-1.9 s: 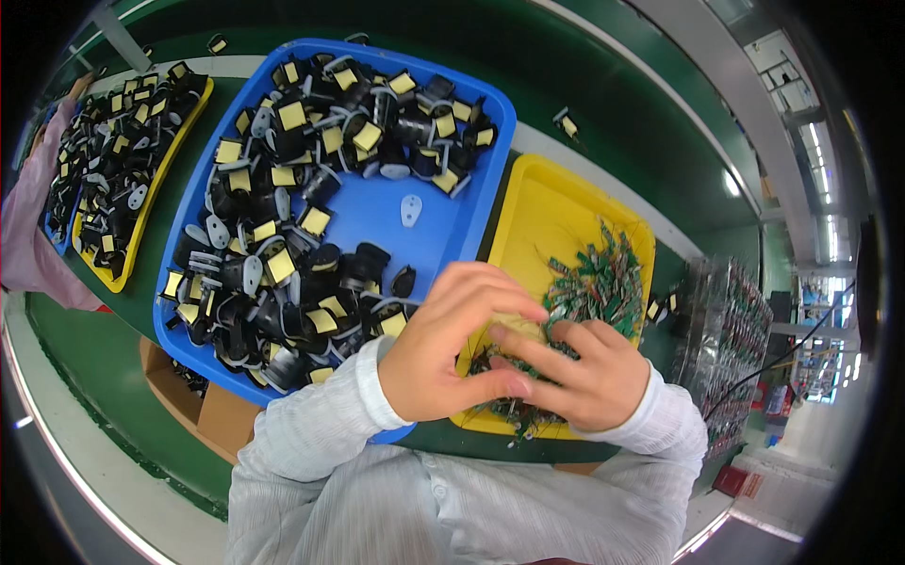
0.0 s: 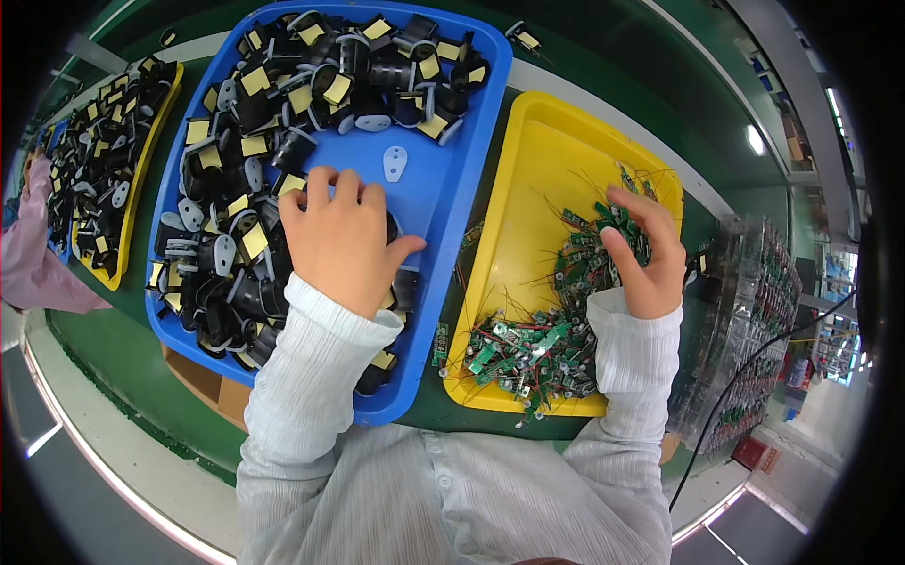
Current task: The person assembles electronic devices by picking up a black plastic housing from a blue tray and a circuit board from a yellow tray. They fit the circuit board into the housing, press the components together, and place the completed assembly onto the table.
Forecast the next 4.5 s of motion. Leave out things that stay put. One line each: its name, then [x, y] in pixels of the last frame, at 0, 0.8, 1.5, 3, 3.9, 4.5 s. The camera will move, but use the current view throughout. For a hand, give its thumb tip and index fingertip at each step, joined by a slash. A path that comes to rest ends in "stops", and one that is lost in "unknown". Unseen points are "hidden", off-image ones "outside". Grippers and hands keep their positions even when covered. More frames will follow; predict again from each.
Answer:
black housing with grey cap: [390, 229] [465, 232] [538, 276] hidden [539, 275] [549, 290]
green circuit board with wires: hidden hidden [586, 308] [579, 286] [543, 318] [557, 323]
left hand: [401, 235]/[370, 214] [453, 231]/[457, 219] [521, 309]/[526, 277] unknown
right hand: [613, 234]/[623, 203] [579, 233]/[583, 209] [610, 331]/[598, 298] [562, 303]/[564, 269] [535, 318]/[544, 320] [536, 329]/[535, 318]

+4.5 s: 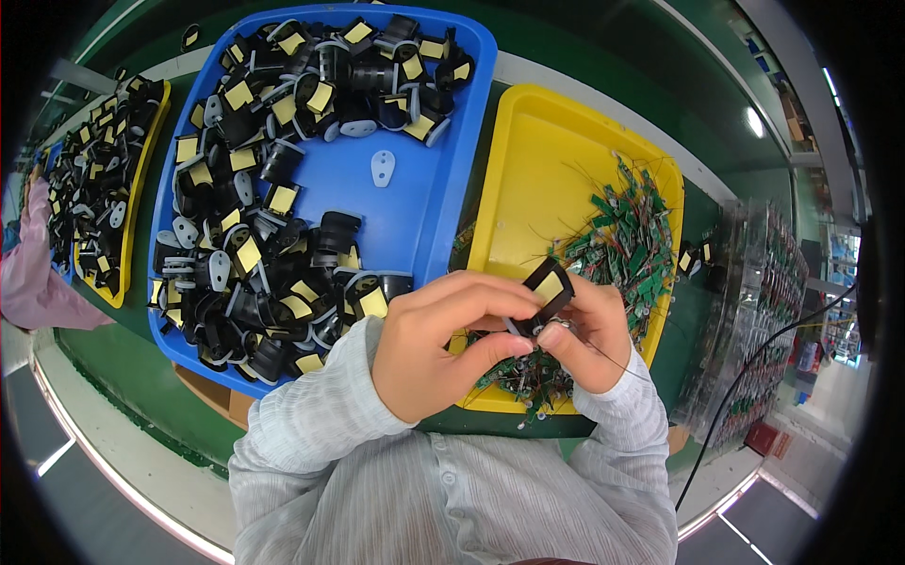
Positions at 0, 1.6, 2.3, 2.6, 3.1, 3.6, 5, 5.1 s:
black housing with grey cap: [542, 294] [520, 317] [521, 330] [525, 331] [531, 350] [519, 307] [590, 64] [590, 64]
black housing with grey cap: [338, 229] [338, 229] [338, 229] [338, 229] [338, 229] [338, 229] [373, 196] [382, 203]
green circuit board with wires: [554, 325] [547, 313] [536, 326] [530, 330] [526, 343] [515, 316] hidden hidden
left hand: [516, 345]/[525, 315] [506, 308]/[516, 260] [513, 326]/[521, 287] [515, 331]/[521, 290] [516, 346]/[524, 302] [504, 323]/[537, 264] [388, 213]/[363, 193] [404, 220]/[381, 198]
right hand: [533, 332]/[533, 320] [555, 323]/[553, 298] [545, 336]/[550, 316] [538, 338]/[532, 326] [537, 347]/[529, 345] [524, 325]/[534, 322] [633, 111]/[631, 88] [626, 156]/[625, 134]

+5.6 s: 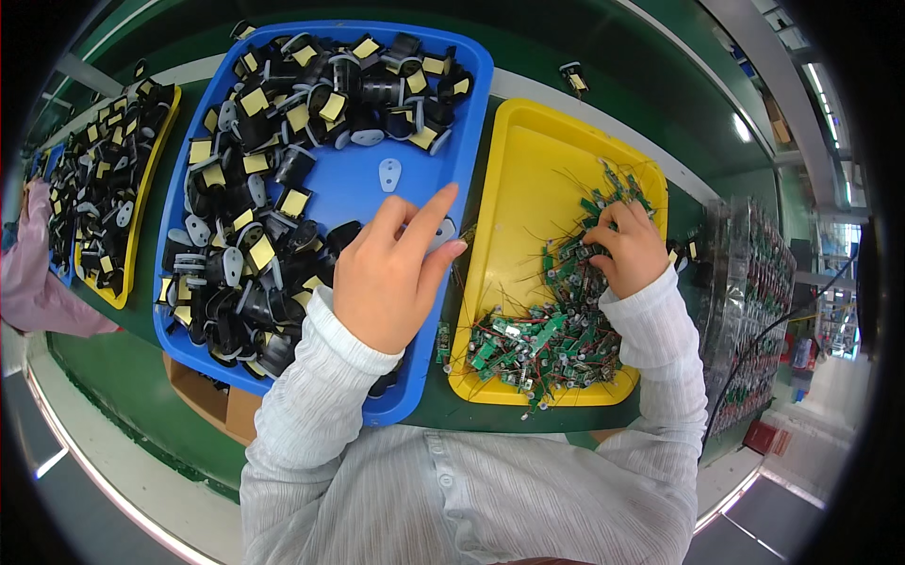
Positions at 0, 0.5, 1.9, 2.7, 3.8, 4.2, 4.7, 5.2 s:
black housing with grey cap: [441, 234] [461, 234] [512, 253] [526, 253] [519, 264] [499, 266] [511, 283] [515, 289]
green circuit board with wires: hidden [588, 232] [534, 281] [535, 304] [528, 301] [526, 300] [539, 307] [533, 302]
left hand: [451, 246]/[451, 194] [474, 256]/[474, 210] [500, 294]/[498, 255] [515, 314]/[514, 274] [506, 327]/[513, 298] [485, 297]/[496, 261] [504, 302]/[510, 252] [513, 311]/[508, 266]
right hand: [602, 258]/[599, 243] [595, 232]/[600, 225] [543, 281]/[520, 285] [529, 308]/[530, 314] [519, 311]/[529, 324] [523, 309]/[517, 304] [545, 307]/[545, 295] [542, 315]/[545, 288]

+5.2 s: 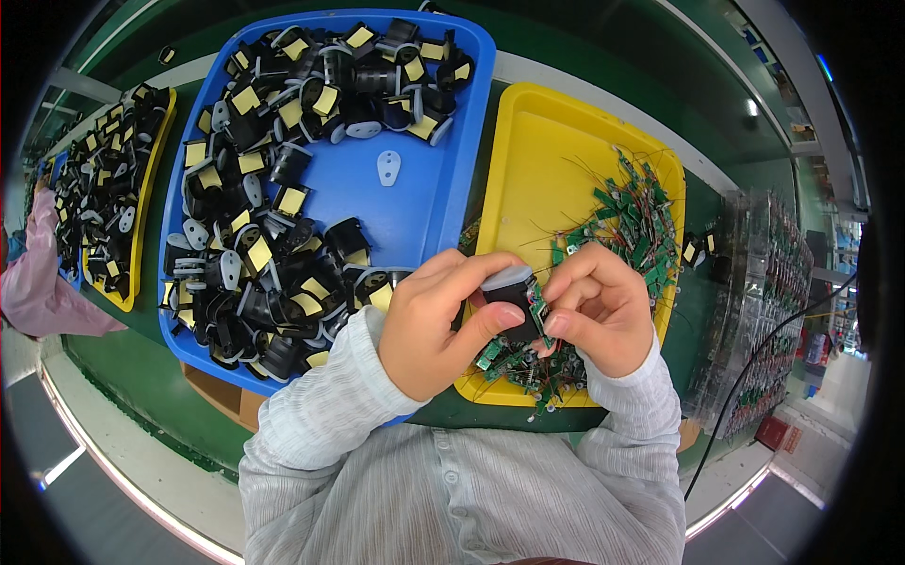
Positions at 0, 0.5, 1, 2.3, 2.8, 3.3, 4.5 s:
black housing with grey cap: [512, 301] [511, 299] [507, 285] [584, 48] [566, 62] stops
black housing with grey cap: [290, 164] [290, 164] [290, 164] [290, 164] [328, 178] [401, 212] [523, 270]
green circuit board with wires: [537, 307] [532, 318] [509, 309] hidden hidden hidden hidden
left hand: [517, 316]/[511, 266] [518, 319]/[510, 262] [490, 314]/[528, 234] [339, 176]/[302, 137] [342, 193]/[311, 169] [426, 213]/[390, 212] [511, 316]/[517, 271]
right hand: [547, 321]/[552, 291] [534, 321]/[535, 317] [516, 323]/[529, 313] [601, 63]/[598, 56] [623, 146]/[618, 123] [623, 219]/[629, 198] [562, 290]/[569, 265]

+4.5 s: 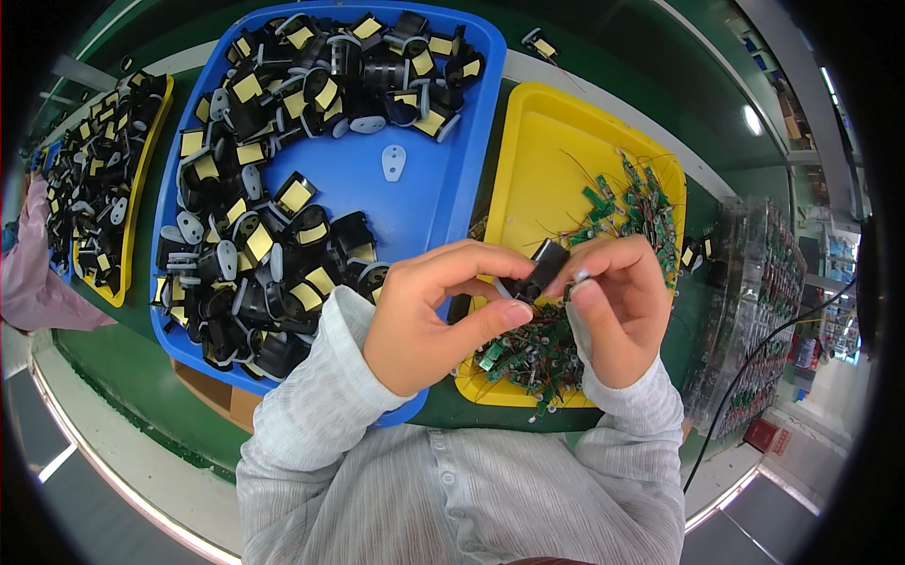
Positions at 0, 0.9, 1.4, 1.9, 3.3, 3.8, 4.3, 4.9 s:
black housing with grey cap: [537, 271] [540, 265] [532, 273] [544, 276] [528, 301] [530, 300] [530, 300] [539, 297]
green circuit board with wires: [577, 282] [563, 307] [556, 300] [560, 304] [544, 308] [533, 311] [524, 310] [523, 306]
left hand: [521, 317]/[527, 271] [518, 332]/[518, 293] [524, 342]/[520, 313] [514, 314]/[527, 292] [523, 308]/[523, 259] [528, 318]/[518, 261] [516, 310]/[513, 265] [527, 315]/[513, 254]
right hand: [573, 292]/[580, 266] [536, 313]/[555, 302] [530, 317]/[547, 300] [537, 316]/[548, 299] [556, 316]/[564, 297] [538, 319]/[534, 308] stops

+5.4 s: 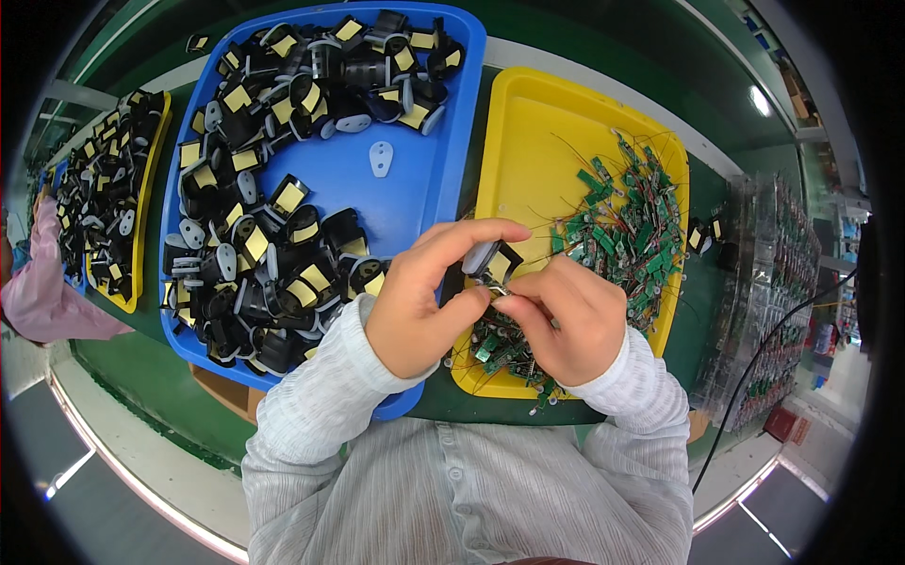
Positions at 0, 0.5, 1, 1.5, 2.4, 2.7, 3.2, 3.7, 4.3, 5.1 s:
black housing with grey cap: [491, 263] [489, 259] [500, 208] [594, 54] [560, 39] stops
black housing with grey cap: [288, 196] [288, 196] [288, 196] [313, 186] [361, 169] [464, 211] [527, 258] [526, 254] [526, 270] [497, 259]
green circuit board with wires: [496, 288] [512, 278] [532, 233] hidden hidden hidden hidden hidden hidden hidden
green circuit board with wires: hidden hidden hidden hidden [614, 154] [607, 272] [545, 279] [548, 297] [558, 310] [546, 289]
left hand: [472, 295]/[512, 227] [496, 283]/[502, 220] [479, 257]/[462, 189] [338, 187]/[307, 183] [333, 169]/[332, 159] [448, 226]/[455, 203] [510, 293]/[517, 262] [520, 317]/[510, 274] [519, 340]/[514, 304] [490, 281]/[505, 219]
right hand: [509, 301]/[523, 292] [524, 293]/[520, 286] [551, 238]/[548, 222] [613, 67]/[616, 63] [600, 177]/[610, 167] [639, 236]/[602, 232] [545, 294]/[554, 264] [528, 299]/[547, 288] [529, 312]/[552, 302] [552, 298]/[550, 273]

